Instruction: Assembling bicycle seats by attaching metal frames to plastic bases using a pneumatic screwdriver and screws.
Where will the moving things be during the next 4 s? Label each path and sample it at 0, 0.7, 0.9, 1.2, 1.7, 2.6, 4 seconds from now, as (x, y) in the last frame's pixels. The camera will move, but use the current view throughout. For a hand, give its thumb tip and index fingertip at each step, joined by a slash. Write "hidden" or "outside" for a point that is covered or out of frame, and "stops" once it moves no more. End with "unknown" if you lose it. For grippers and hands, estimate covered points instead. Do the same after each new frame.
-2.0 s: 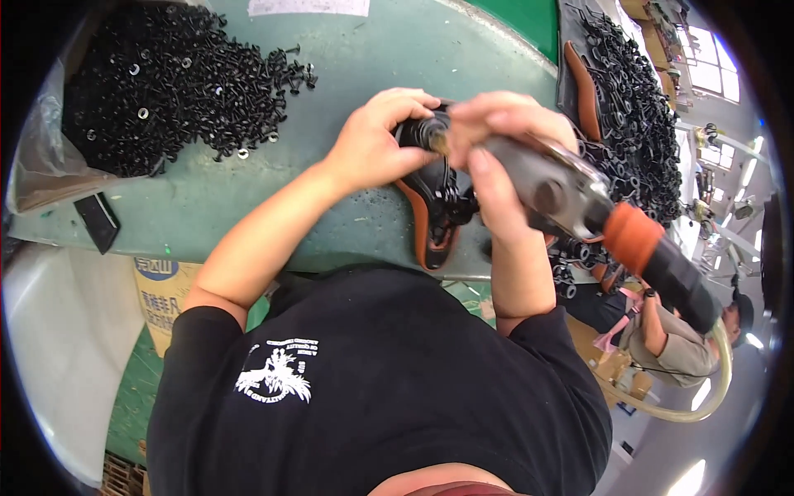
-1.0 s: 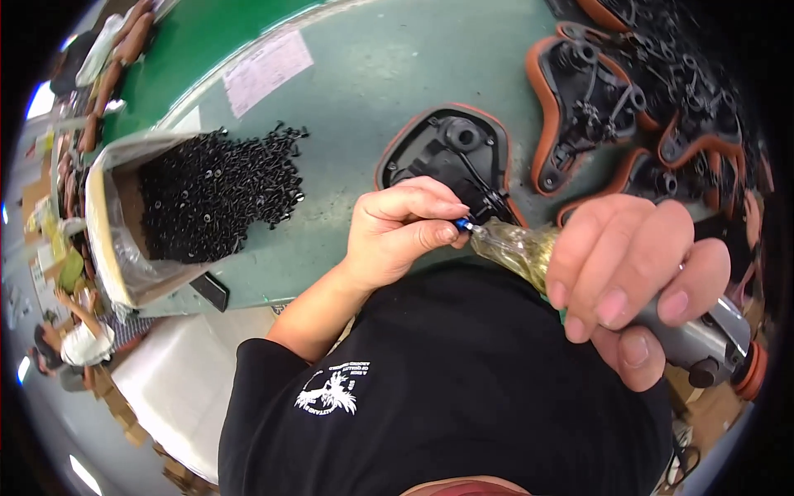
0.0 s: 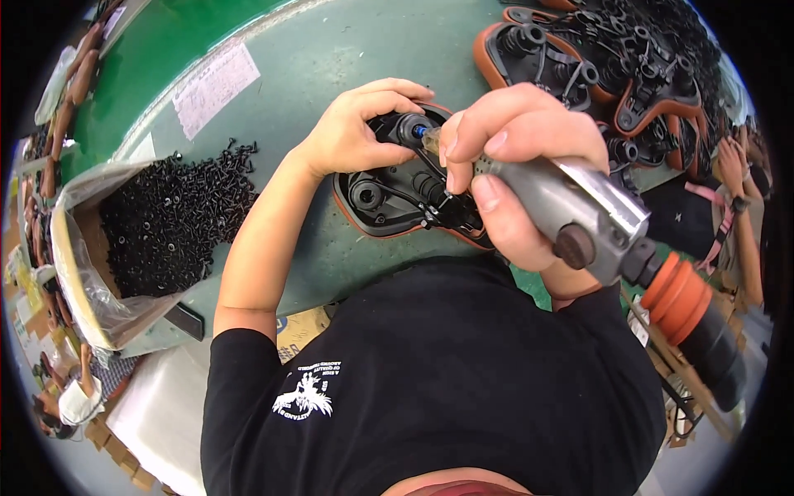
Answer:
pneumatic screwdriver: (577, 217) (647, 213) (616, 154) (594, 122) (521, 95) (617, 304) (410, 200)
brown and black bicycle seat: (407, 186) (361, 143) (181, 51) outside outside hidden hidden
brown and black bicycle seat: (536, 64) (536, 64) (536, 64) (545, 81) (470, 99) (412, 160) (420, 181)
left hand: (404, 153)/(417, 116) (330, 120)/(324, 87) (152, 85)/(131, 90) (242, 164)/(235, 149) (242, 166)/(240, 156) (379, 227)/(387, 211) (384, 155)/(370, 127)
right hand: (478, 178)/(496, 144) (569, 166)/(599, 132) (570, 151)/(581, 135) (557, 120)/(566, 109) (487, 113)/(483, 101) (565, 314)/(614, 285) (342, 174)/(336, 164)

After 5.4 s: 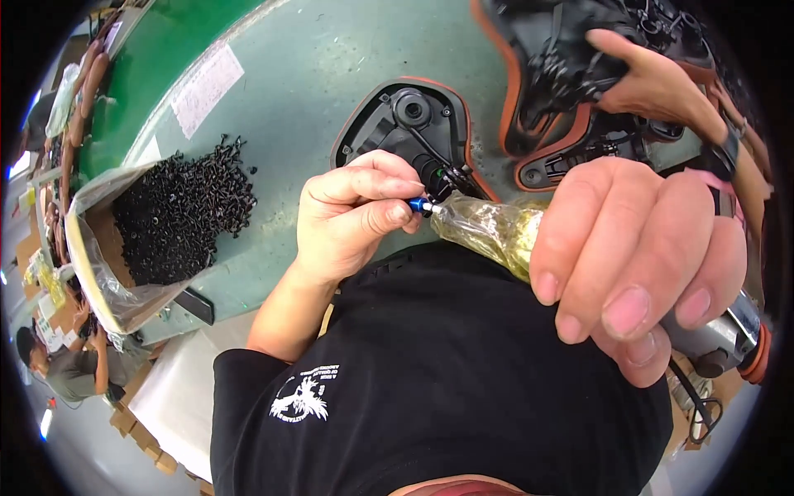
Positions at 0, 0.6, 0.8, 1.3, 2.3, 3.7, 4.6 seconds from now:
pneumatic screwdriver: (645, 291) (669, 287) (674, 306) (651, 211) (517, 109) outside (381, 346)
brown and black bicycle seat: (409, 139) (409, 139) (409, 139) (424, 165) (414, 169) (110, 77) hidden
brown and black bicycle seat: (552, 62) (552, 62) (552, 62) (552, 62) hidden outside (302, 152)
small black screw: (406, 203) (421, 187) (523, 150) (484, 111) hidden hidden hidden
left hand: (399, 217)/(405, 190) (415, 204)/(427, 181) (425, 173)/(415, 82) (406, 125)/(405, 95) (418, 125)/(425, 92) (240, 155)/(232, 145) (308, 227)/(322, 202)
right hand: (594, 369)/(671, 371) (630, 331)/(706, 283) (623, 272)/(707, 235) (563, 172)/(623, 124) (418, 94)/(408, 49) outside (420, 405)/(380, 359)

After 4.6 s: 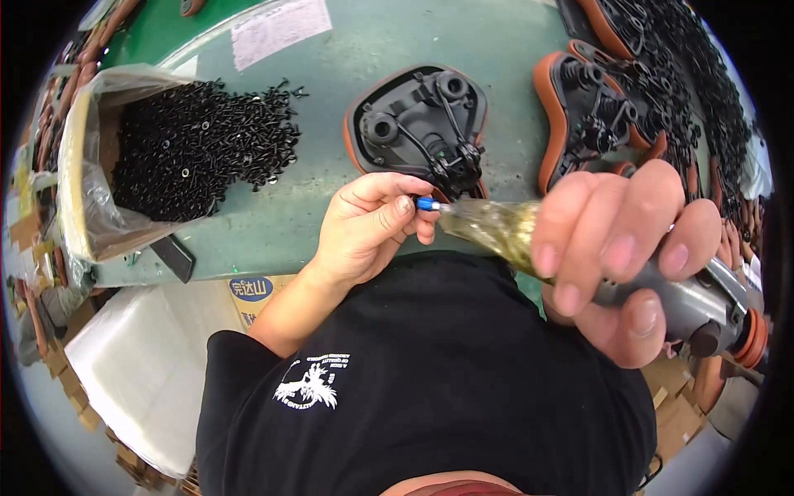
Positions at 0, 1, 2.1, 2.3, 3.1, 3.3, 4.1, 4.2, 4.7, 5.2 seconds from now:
pneumatic screwdriver: (633, 285) (562, 196) (410, 227) (411, 188) (614, 209) (645, 234) (667, 281) (677, 287) (640, 202) (575, 143)
brown and black bicycle seat: (419, 130) (427, 137) (435, 149) (444, 150) (444, 153) (444, 153) (444, 153) (444, 153) (429, 172) (441, 180)
small black screw: (412, 201) (368, 134) hidden hidden hidden hidden hidden hidden hidden hidden
small black screw: hidden hidden hidden hidden hidden hidden (452, 193) (572, 167) (519, 104) hidden
left hand: (395, 204)/(421, 184) (392, 143)/(373, 113) (403, 144)/(381, 117) (409, 138)/(385, 114) (305, 136)/(301, 134) (342, 133)/(337, 130) (454, 184)/(472, 179) (468, 200)/(483, 134) (436, 137)/(452, 107) (452, 143)/(451, 115)
right hand: (634, 329)/(682, 267) (490, 181)/(509, 125) (379, 196)/(364, 175) (371, 167)/(373, 126) (570, 208)/(600, 145) (629, 232)/(661, 190) (612, 328)/(677, 293) (622, 314)/(685, 279) (560, 160)/(598, 127) (481, 113)/(493, 104)

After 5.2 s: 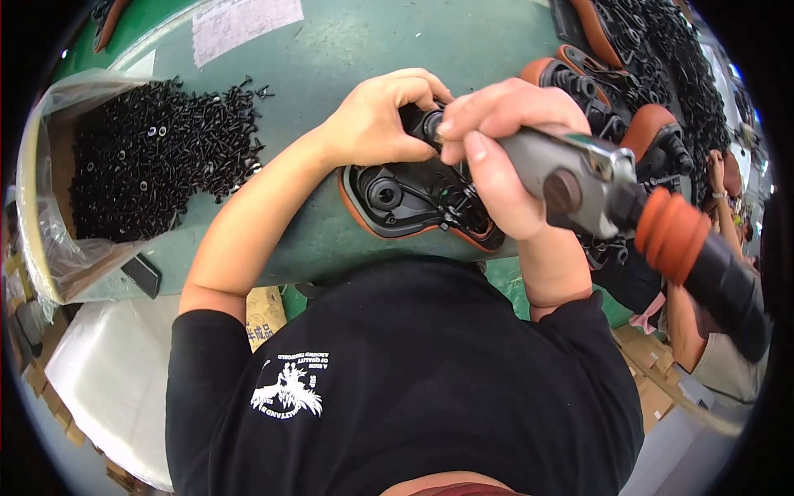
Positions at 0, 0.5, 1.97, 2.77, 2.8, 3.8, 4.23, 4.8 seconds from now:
pneumatic screwdriver: (571, 180) (682, 273) (633, 232) (614, 359) (613, 354) (483, 216) (466, 226) (420, 221)
brown and black bicycle seat: (412, 186) (282, 14) hidden hidden hidden hidden hidden hidden
brown and black bicycle seat: (571, 93) (571, 93) (571, 93) (571, 93) (571, 93) (439, 169) stops
small black screw: hidden hidden (249, 135) (403, 229) (402, 228) (327, 157) (331, 152) hidden
left hand: (425, 149)/(425, 119) outside (246, 144)/(246, 129) (389, 222)/(406, 224) (393, 220)/(410, 225) (387, 146)/(370, 108) (388, 146)/(373, 108) (391, 148)/(377, 109)
right hand: (469, 135)/(486, 129) (672, 243)/(688, 226) (599, 239)/(596, 157) (564, 405)/(646, 368) (569, 416)/(653, 382) (482, 180)/(462, 98) (473, 201)/(451, 119) (399, 208)/(426, 151)

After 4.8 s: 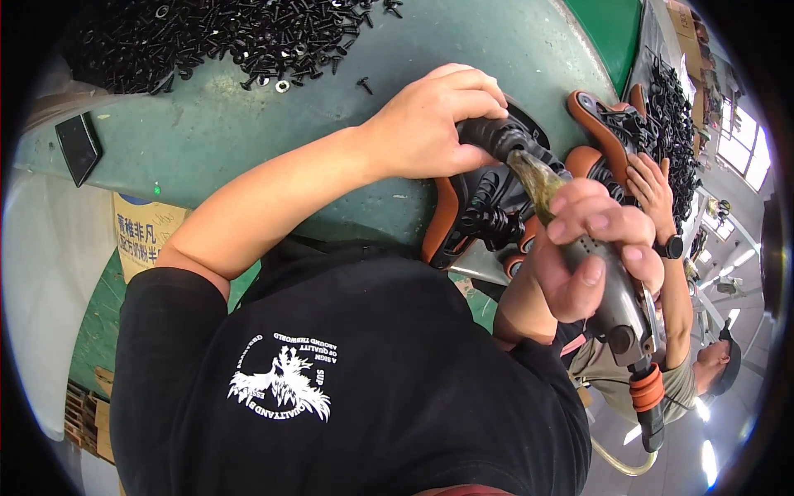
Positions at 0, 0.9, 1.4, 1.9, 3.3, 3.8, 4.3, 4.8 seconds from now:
pneumatic screwdriver: (608, 291) (631, 361) (624, 387) (644, 386) (633, 336) (579, 247) (529, 253) (622, 379)
brown and black bicycle seat: (481, 192) (474, 173) (474, 173) (474, 173) (512, 151) hidden hidden hidden
brown and black bicycle seat: (595, 209) (595, 209) (595, 209) (595, 209) (595, 209) (587, 214) (511, 221) (512, 203)
small black screw: hidden hidden (534, 276) (655, 339) hidden hidden hidden hidden
left hand: (481, 155)/(505, 120) (374, 91)/(350, 75) (523, 282)/(545, 272) (533, 254)/(576, 216) (488, 86)/(526, 72) (311, 23)/outside (356, 20)/(355, 12) (462, 178)/(475, 149)
right hand: (596, 271)/(636, 255) (611, 345)/(659, 340) (608, 406)/(641, 397) (625, 389)/(662, 389) (624, 295)/(646, 298) (562, 239)/(567, 236) (498, 285)/(504, 266) (612, 390)/(639, 377)

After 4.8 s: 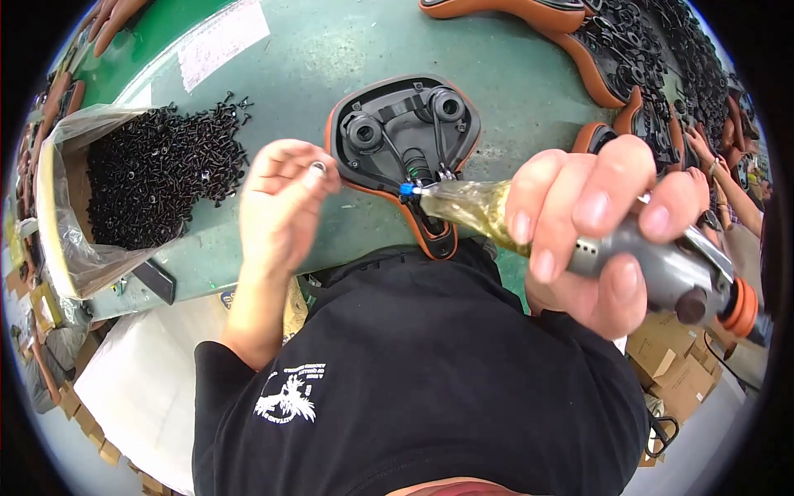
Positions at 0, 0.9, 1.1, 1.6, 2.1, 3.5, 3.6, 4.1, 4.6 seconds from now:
pneumatic screwdriver: (627, 258) (585, 283) (562, 234) (404, 209) (404, 219) (565, 219) (591, 206) (658, 261) (650, 289)
brown and black bicycle seat: (406, 146) (406, 146) (408, 153) (410, 165) (419, 166) (422, 156) stops
small black screw: (319, 169) (372, 153) (352, 149) hidden hidden hidden hidden hidden hidden
small black screw: hidden hidden hidden hidden hidden hidden hidden (425, 196) (500, 162)
left hand: (308, 173)/(301, 149) (369, 184)/(332, 120) (381, 152)/(360, 103) (382, 146)/(358, 113) (388, 151)/(372, 117) (252, 121)/(242, 119) (261, 116)/(253, 114) (414, 205)/(436, 180) (443, 225)/(462, 171)
right hand: (624, 291)/(668, 230) (532, 315)/(588, 277) (507, 223)/(532, 164) (386, 195)/(371, 144) (398, 207)/(400, 165) (519, 233)/(559, 153) (548, 209)/(591, 139) (638, 309)/(697, 255) (607, 318)/(664, 296)

